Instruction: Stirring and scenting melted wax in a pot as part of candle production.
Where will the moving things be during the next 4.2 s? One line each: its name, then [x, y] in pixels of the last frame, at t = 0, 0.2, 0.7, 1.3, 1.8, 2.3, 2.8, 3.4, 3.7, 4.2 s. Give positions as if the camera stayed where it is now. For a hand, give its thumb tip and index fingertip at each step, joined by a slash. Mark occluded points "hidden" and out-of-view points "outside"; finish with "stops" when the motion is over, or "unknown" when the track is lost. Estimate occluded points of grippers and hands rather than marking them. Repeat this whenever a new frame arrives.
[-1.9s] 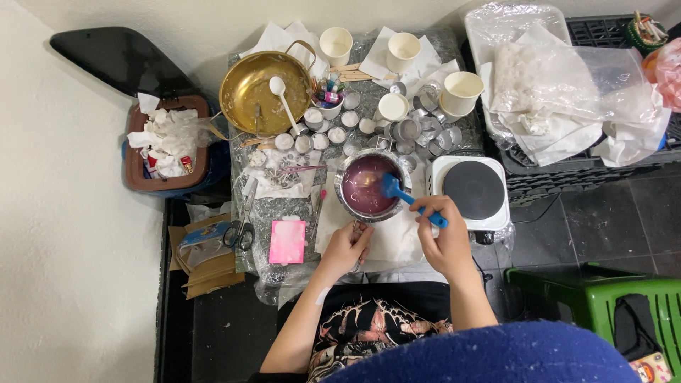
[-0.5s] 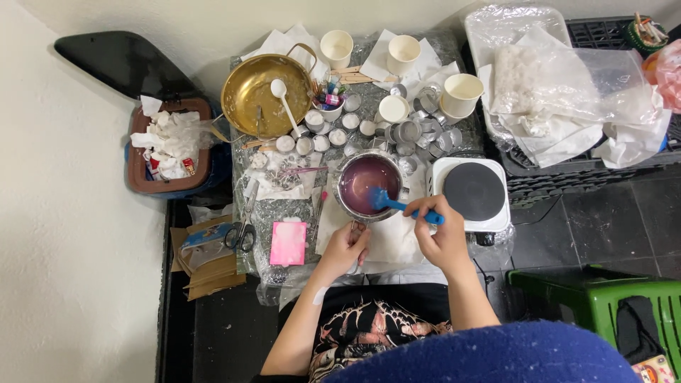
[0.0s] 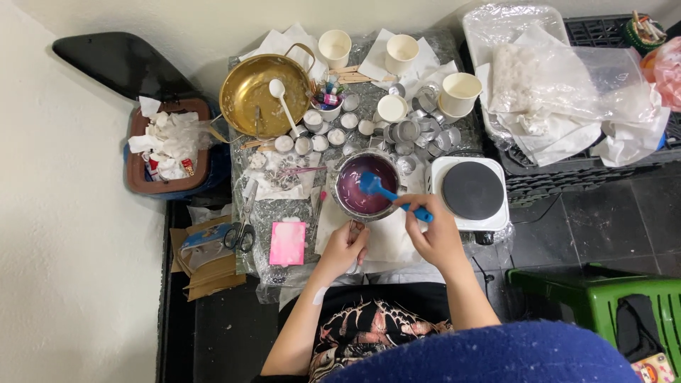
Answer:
small steel melting pot: [367, 185] [367, 186] [369, 186] [368, 186] [370, 185] [369, 184] [364, 189] [348, 191] stops
left hand: [368, 232]/[367, 234] [368, 233]/[367, 234] [369, 232]/[367, 234] [369, 232]/[368, 234] [370, 232]/[369, 233] [370, 231]/[369, 233] [368, 236]/[366, 237] [354, 240]/[352, 242] stops
right hand: [407, 216]/[413, 211] [410, 216]/[415, 213] [412, 212]/[416, 207] [414, 211]/[420, 205] [413, 211]/[417, 203] [405, 216]/[412, 204] [426, 224]/[430, 218] [428, 225]/[428, 219] [423, 220]/[429, 213] [430, 223]/[430, 215]

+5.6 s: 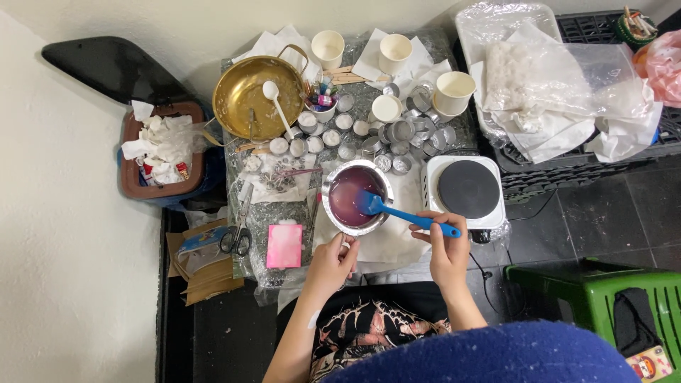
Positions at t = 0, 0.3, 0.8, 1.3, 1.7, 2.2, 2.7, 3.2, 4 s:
blue silicone spatula: [408, 217] [392, 219] [410, 208] [404, 205] [393, 202] [399, 203] [398, 195] [396, 197] [389, 218]
right hand: [433, 226]/[435, 220] [426, 225]/[425, 220] [447, 231]/[449, 224] [435, 230]/[431, 230] [425, 230]/[420, 227] [420, 219]/[426, 213] [418, 207]/[418, 199] [415, 211]/[421, 204] [400, 228]/[410, 220]

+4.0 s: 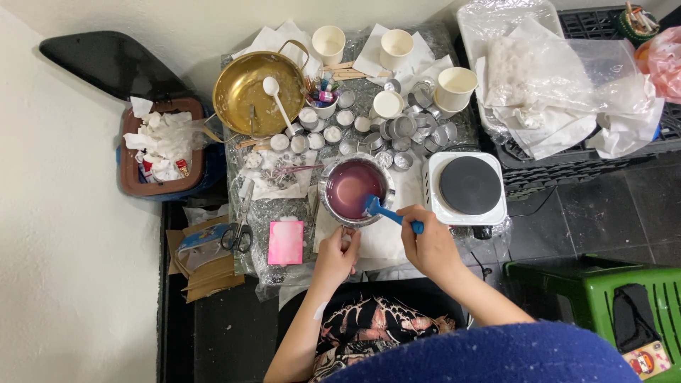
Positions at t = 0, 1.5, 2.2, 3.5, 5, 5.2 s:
blue silicone spatula: [392, 215] [397, 205] [390, 219] [409, 208] [406, 197] [408, 186]
right hand: [402, 225]/[413, 217] [429, 228]/[415, 220] [428, 224]/[408, 228] [412, 214]/[427, 204] [412, 198]/[424, 195] [412, 187]/[425, 182]

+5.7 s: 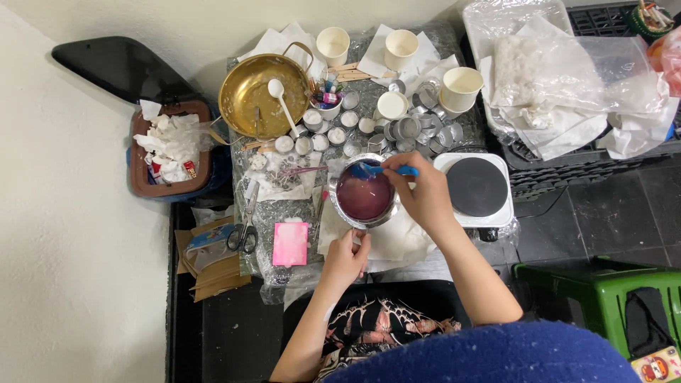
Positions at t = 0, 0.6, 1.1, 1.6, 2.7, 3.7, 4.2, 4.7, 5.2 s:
blue silicone spatula: [383, 170] [375, 203] [404, 219] [406, 195] [403, 201] [408, 207] stops
left hand: [371, 238]/[368, 243] [365, 237]/[361, 242] [364, 236]/[361, 241] [365, 236]/[362, 241] [367, 235]/[363, 240] [335, 234]/[336, 232] [311, 213]/[309, 207] [313, 202]/[317, 189] [313, 232]/[306, 219]
right hand: [390, 170]/[397, 164] [390, 222]/[394, 222] [416, 235]/[424, 230] [421, 213]/[419, 209] [415, 218]/[413, 213] [428, 222]/[429, 219] stops

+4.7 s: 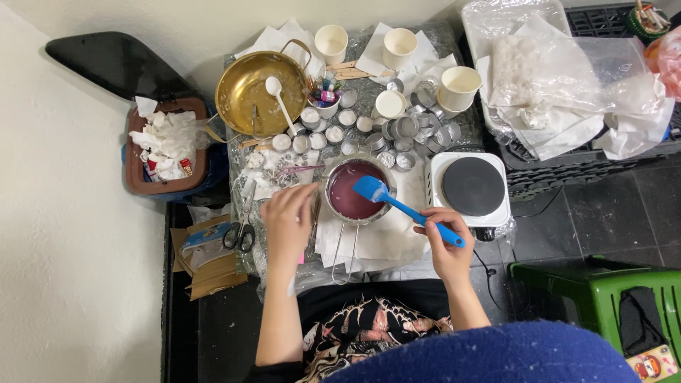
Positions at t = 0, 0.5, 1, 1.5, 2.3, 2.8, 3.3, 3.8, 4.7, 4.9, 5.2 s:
blue silicone spatula: [408, 211] [407, 211] [400, 212] [389, 210] [389, 186] stops
pink rectangular mold: [300, 255] [300, 255] [300, 255] [300, 255] [300, 255] [300, 255] [280, 240] [284, 238] [285, 236] [284, 238] [279, 238]
thin metal tool with pink tip: [317, 212] [317, 212] [317, 212] [319, 210] [286, 207] [297, 222] [307, 221] [307, 247] [310, 253] [311, 254] [300, 239]
left hand: [312, 200]/[315, 187] [311, 230]/[305, 218] [306, 225]/[294, 217] [320, 225]/[312, 225] [274, 215]/[271, 215] [286, 225]/[282, 221] [310, 265]/[293, 220] [309, 261]/[281, 210] [309, 260]/[285, 211] [306, 260]/[281, 216] [299, 257]/[270, 216]
right hand: [428, 223]/[429, 219] [427, 223]/[427, 219] [419, 224]/[421, 219] [395, 234]/[414, 211] [388, 255]/[377, 249] [322, 261]/[311, 241] [324, 251]/[325, 244] [316, 252]/[320, 249] [325, 254]/[327, 249] [322, 251]/[325, 237] [307, 247]/[307, 232]

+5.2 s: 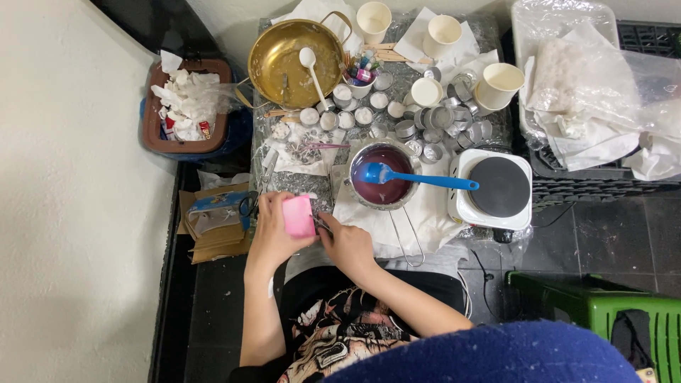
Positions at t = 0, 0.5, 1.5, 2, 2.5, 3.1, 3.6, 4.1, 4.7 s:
pink rectangular mold: [298, 217] [287, 214] [277, 204] stops
thin metal tool with pink tip: [318, 221] [313, 220] [315, 219] [316, 219] [390, 191] [370, 213] [313, 220] [321, 212] [330, 204]
left hand: [312, 239]/[289, 195] [271, 204]/[270, 189] [301, 242]/[298, 233] [298, 239]/[295, 239] [300, 237]/[296, 229] [302, 237]/[296, 227] [302, 245]/[298, 238] [357, 184]/[362, 172] [314, 203]/[305, 190]
right hand: [321, 231]/[322, 215] [322, 226]/[325, 220] [322, 224]/[328, 218] [326, 225]/[331, 220] [391, 204]/[397, 198] [366, 218]/[366, 198] [320, 229]/[319, 220] [323, 241]/[327, 232] [334, 217]/[334, 216]

